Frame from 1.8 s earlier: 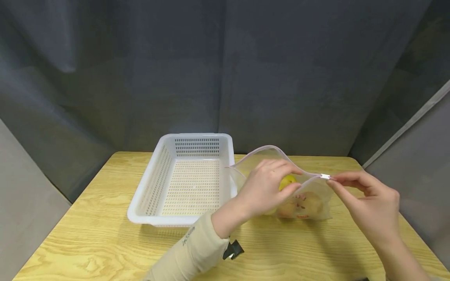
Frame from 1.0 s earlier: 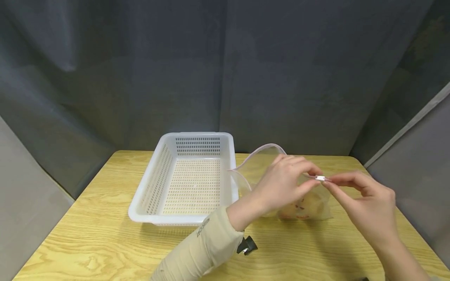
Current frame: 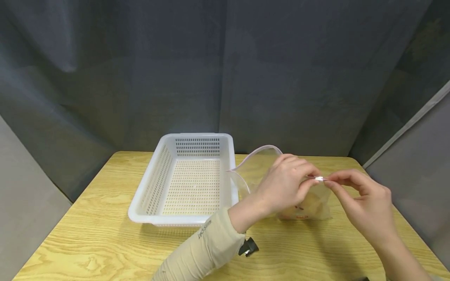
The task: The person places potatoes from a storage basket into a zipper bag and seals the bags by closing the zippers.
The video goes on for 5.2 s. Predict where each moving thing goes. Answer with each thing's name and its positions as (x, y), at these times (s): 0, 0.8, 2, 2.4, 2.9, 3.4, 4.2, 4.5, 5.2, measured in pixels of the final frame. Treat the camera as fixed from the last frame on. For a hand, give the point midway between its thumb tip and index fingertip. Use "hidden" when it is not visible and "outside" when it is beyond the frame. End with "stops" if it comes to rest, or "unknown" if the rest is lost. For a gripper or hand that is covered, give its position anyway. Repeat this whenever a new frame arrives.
clear zipper bag of potatoes: (285, 188) (287, 189) (289, 193) stops
left hand: (323, 179) (317, 176) (302, 173) (294, 172) (291, 173) (291, 173) (295, 175) (290, 173) (282, 171)
right hand: (331, 182) (334, 179) (345, 175) (347, 175) (345, 175) (340, 177) (337, 178) (343, 176) (347, 173)

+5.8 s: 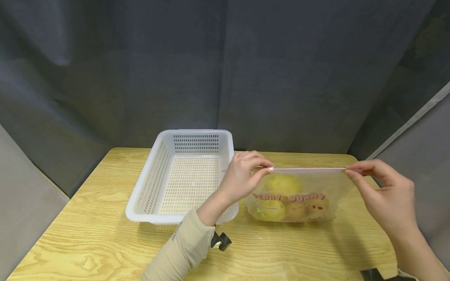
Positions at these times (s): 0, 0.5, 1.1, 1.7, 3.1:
left hand: (277, 168) (273, 167) (273, 167) (275, 171) (249, 162)
right hand: (352, 169) (351, 168) (352, 166) (352, 164) (371, 163)

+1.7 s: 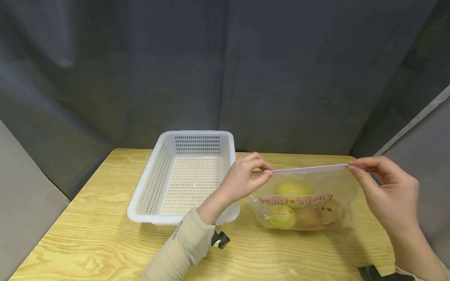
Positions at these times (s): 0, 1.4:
left hand: (276, 172) (250, 163)
right hand: (353, 165) (373, 164)

